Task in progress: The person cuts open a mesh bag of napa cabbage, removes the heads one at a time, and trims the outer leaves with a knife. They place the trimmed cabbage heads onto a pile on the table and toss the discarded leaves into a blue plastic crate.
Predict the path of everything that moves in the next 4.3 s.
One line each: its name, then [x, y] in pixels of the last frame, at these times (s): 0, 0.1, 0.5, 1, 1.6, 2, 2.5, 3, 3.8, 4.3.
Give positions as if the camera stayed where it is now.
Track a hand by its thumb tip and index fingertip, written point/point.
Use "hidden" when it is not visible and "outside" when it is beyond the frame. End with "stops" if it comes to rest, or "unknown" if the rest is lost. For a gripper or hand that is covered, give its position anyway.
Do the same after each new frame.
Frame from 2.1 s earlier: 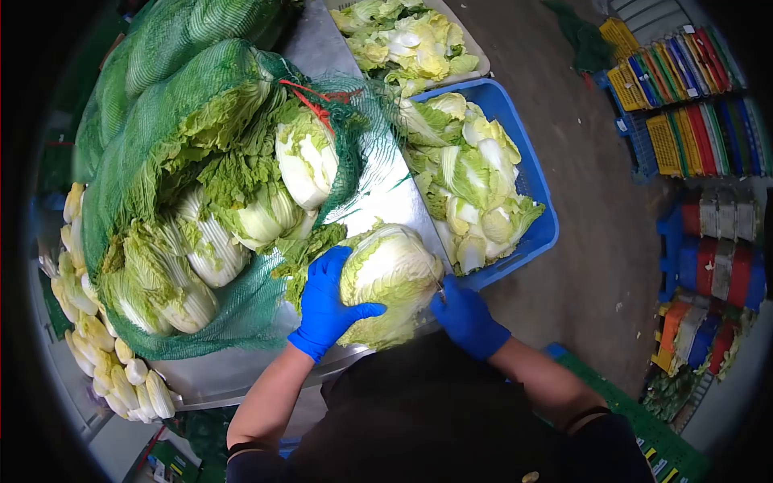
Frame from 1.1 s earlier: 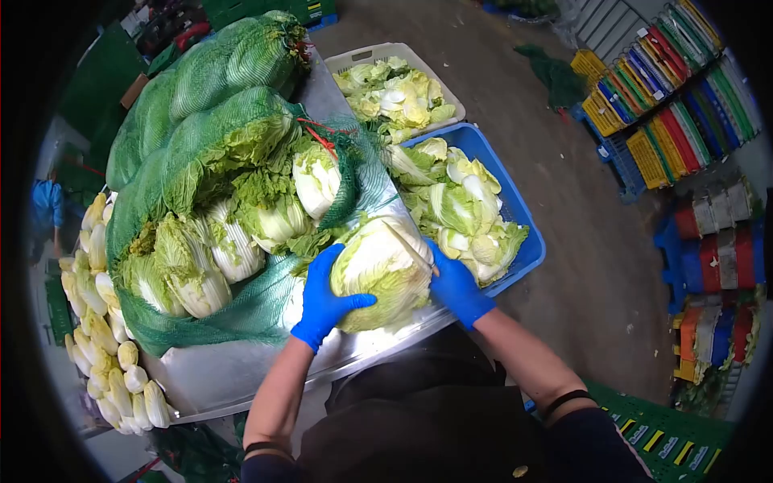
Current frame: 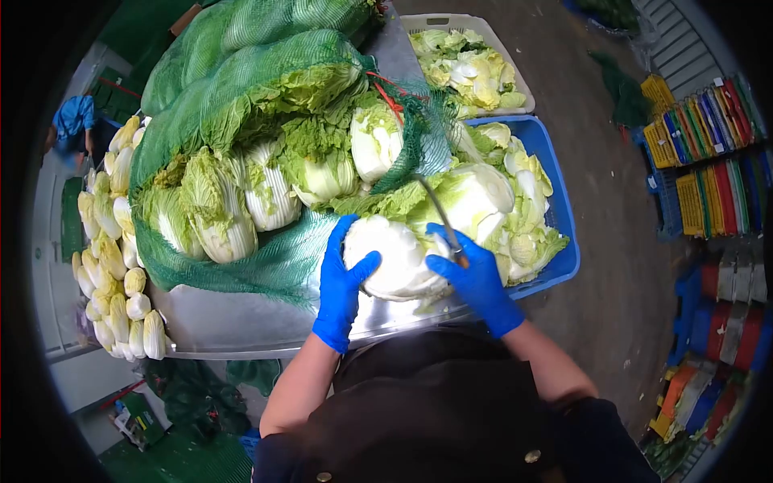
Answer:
curved knife with wooden handle: [443, 221] [465, 217] [433, 218] [437, 215] [427, 207] [429, 223] [424, 230] [432, 217] [441, 221] [478, 225]
large napa cabbage: [393, 257] [400, 260] [406, 255] [406, 261] [402, 251] [409, 260] [407, 274] [403, 264] [407, 260] [404, 256]
bunch of outer cabbage leaves: [465, 203] [468, 219] stops
left hand: [379, 256]/[354, 221] [383, 255]/[357, 218] [386, 262]/[360, 214] [378, 204]/[357, 172] [353, 260]/[345, 233] [400, 229]/[379, 185] [396, 240]/[414, 233] [375, 215]/[349, 187] [410, 292]/[395, 228] [411, 284]/[395, 219]
right hand: [430, 262]/[435, 229] [449, 256]/[451, 226] [415, 268]/[450, 209] [416, 278]/[452, 214] [410, 258]/[425, 218] [416, 280]/[431, 233] [409, 289]/[426, 239] [408, 277]/[424, 231] [428, 275]/[425, 226] [477, 268]/[477, 242]

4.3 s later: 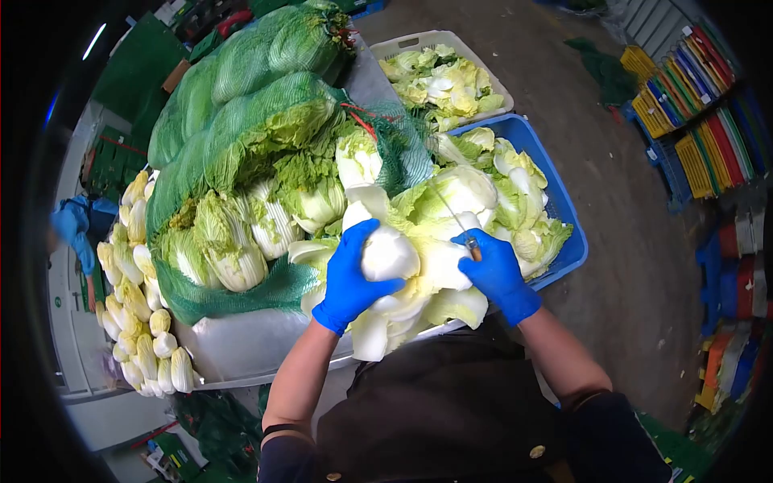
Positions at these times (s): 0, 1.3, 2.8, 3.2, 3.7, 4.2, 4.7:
curved knife with wooden handle: [457, 220] [388, 181] [442, 179] [377, 233] [414, 198] [378, 183] [441, 222]
large napa cabbage: [389, 257] [301, 241] [306, 251] [307, 231] [310, 251] [340, 255] [315, 265]
left hand: [400, 282]/[376, 225] [246, 277]/[251, 240] [318, 270]/[270, 232] [245, 269]/[278, 222] [292, 279]/[297, 230] [374, 292]/[319, 222] [293, 276]/[290, 246]
right hand: [463, 261]/[459, 236] [370, 265]/[360, 213] [434, 265]/[431, 234] [364, 287]/[372, 206] [410, 253]/[415, 234] [359, 239]/[371, 214] [436, 233]/[435, 219]

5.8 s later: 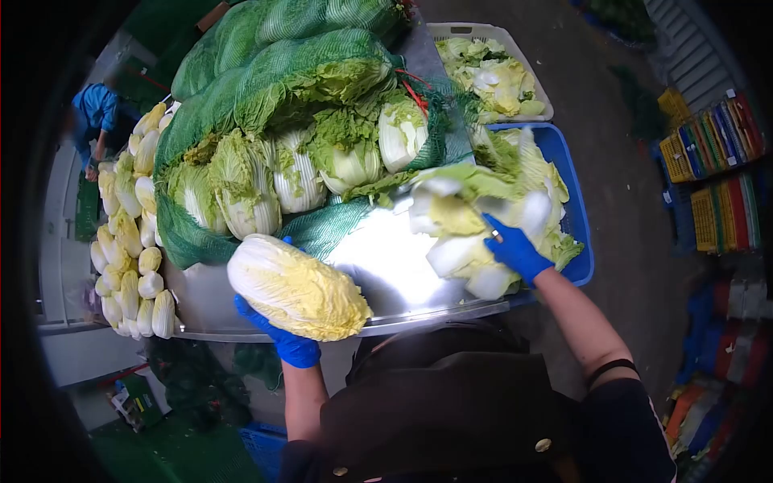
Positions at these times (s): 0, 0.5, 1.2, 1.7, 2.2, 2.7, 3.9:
curved knife with wooden handle: [481, 220] [496, 210] [314, 220] [240, 256] hidden hidden [441, 116]
large napa cabbage: [298, 289] [411, 245] [309, 269] [234, 289] [127, 277] [110, 246] hidden
bunch of outer cabbage leaves: [477, 227] [522, 193] stops
left hand: [233, 295]/[261, 246] [358, 267]/[370, 176] [330, 302]/[295, 234] [219, 296]/[240, 260] [116, 298]/[119, 277] [120, 249]/[122, 235] [452, 223]/[432, 195]
right hand: [487, 243]/[484, 216] [466, 279]/[458, 237] [327, 293]/[326, 229] [243, 276]/[232, 238] [364, 199]/[373, 162] [367, 228]/[374, 217] [432, 133]/[436, 131]

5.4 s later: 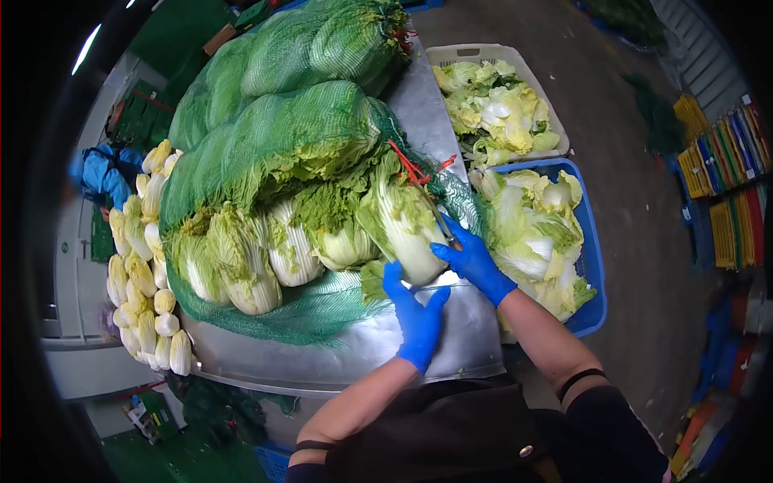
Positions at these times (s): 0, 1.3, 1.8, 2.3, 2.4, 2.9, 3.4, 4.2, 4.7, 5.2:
curved knife with wooden handle: [435, 214] [435, 328] [436, 329] [440, 321] [455, 337] [474, 280] [443, 305] [448, 292] [495, 313] [452, 313]
small napa cabbage: [405, 227] [405, 322] [403, 319] [410, 324] [416, 333] [409, 332] [416, 333] [409, 330] [368, 317] [326, 310]
bunch of green cabbage leaves with stem: hidden hidden hidden hidden hidden [443, 296] [424, 331] stops
left hand: [446, 290]/[397, 265] [412, 355]/[388, 308] [410, 351]/[389, 304] [414, 362]/[384, 312] [417, 377]/[379, 317] [399, 346]/[387, 310] [365, 323]/[340, 293] [417, 355]/[400, 302] [358, 335]/[328, 291] [267, 321]/[284, 288]
right hand: [432, 245]/[440, 215] [444, 356]/[450, 351] [443, 345]/[450, 341] [443, 346]/[444, 316] [458, 356]/[460, 312] [474, 312]/[476, 288] [425, 346]/[440, 312] [426, 340]/[424, 309] [498, 325]/[485, 308] [448, 329]/[449, 308]

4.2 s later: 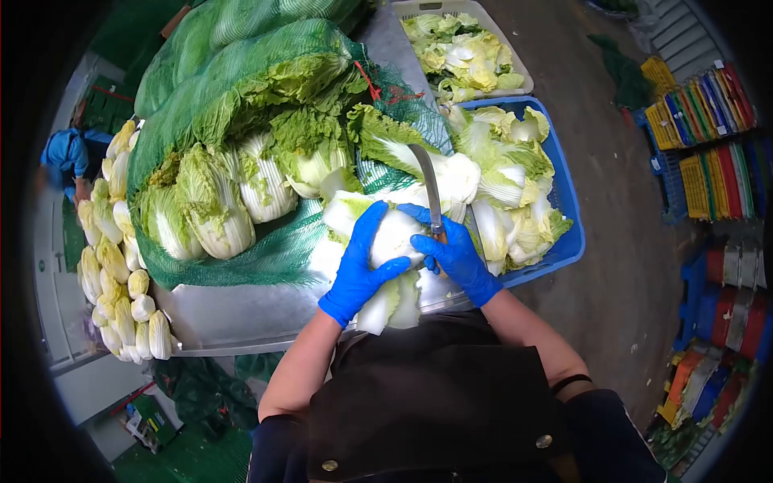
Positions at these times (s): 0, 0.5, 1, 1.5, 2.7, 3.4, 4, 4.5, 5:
curved knife with wooden handle: [431, 191] [480, 219] [437, 216] [367, 207] [381, 214] [423, 255] [386, 205] [365, 273] [448, 217]
small napa cabbage: [394, 242] [347, 237] [302, 235] [317, 224] [336, 236] [360, 248] [356, 282] [378, 315] [351, 294]
left hand: [406, 262]/[381, 208] [340, 247]/[304, 206] [241, 241]/[258, 210] [266, 230]/[273, 206] [267, 244]/[309, 201] [293, 234]/[354, 205] [281, 267]/[349, 227] [346, 302]/[368, 267] [309, 267]/[346, 249]
right hand: [414, 243]/[407, 214] [485, 233]/[469, 214] [435, 234]/[433, 213] [395, 259]/[398, 231] [402, 268]/[407, 251] [396, 272]/[397, 222] [375, 260]/[380, 217] [395, 299]/[390, 259] [444, 280]/[428, 249]

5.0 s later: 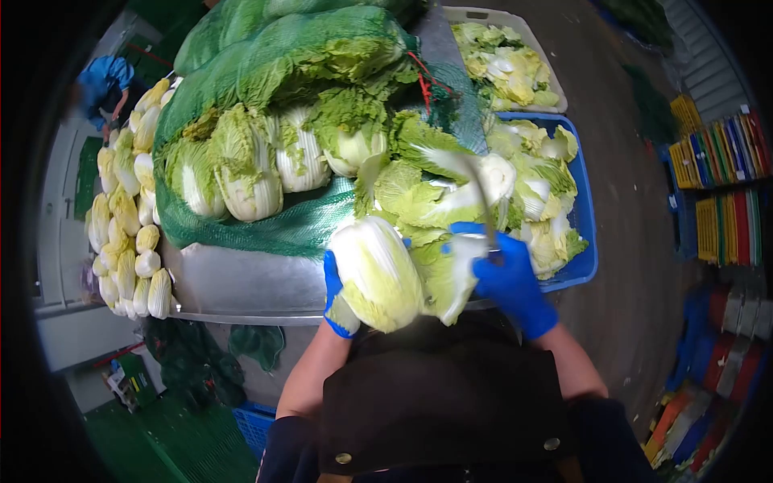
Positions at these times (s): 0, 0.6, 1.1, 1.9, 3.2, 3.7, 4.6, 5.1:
curved knife with wooden handle: [486, 208] [390, 214] [554, 167] hidden hidden hidden [464, 223] [274, 133]
small napa cabbage: [376, 273] [374, 196] [386, 216] [256, 274] [97, 219] hidden hidden hidden
bunch of green cabbage leaves with stem: [441, 187] [441, 187] [441, 187] [527, 192] hidden hidden [537, 182] [537, 182]
left hand: [338, 240]/[378, 227] [306, 209]/[343, 184] [343, 209]/[370, 192] [263, 285]/[232, 264] [97, 239]/[97, 240] unknown
right hand: [475, 267]/[462, 236] [398, 263]/[407, 194] [508, 230]/[515, 220] [532, 195]/[532, 203] [418, 228]/[423, 233] unknown

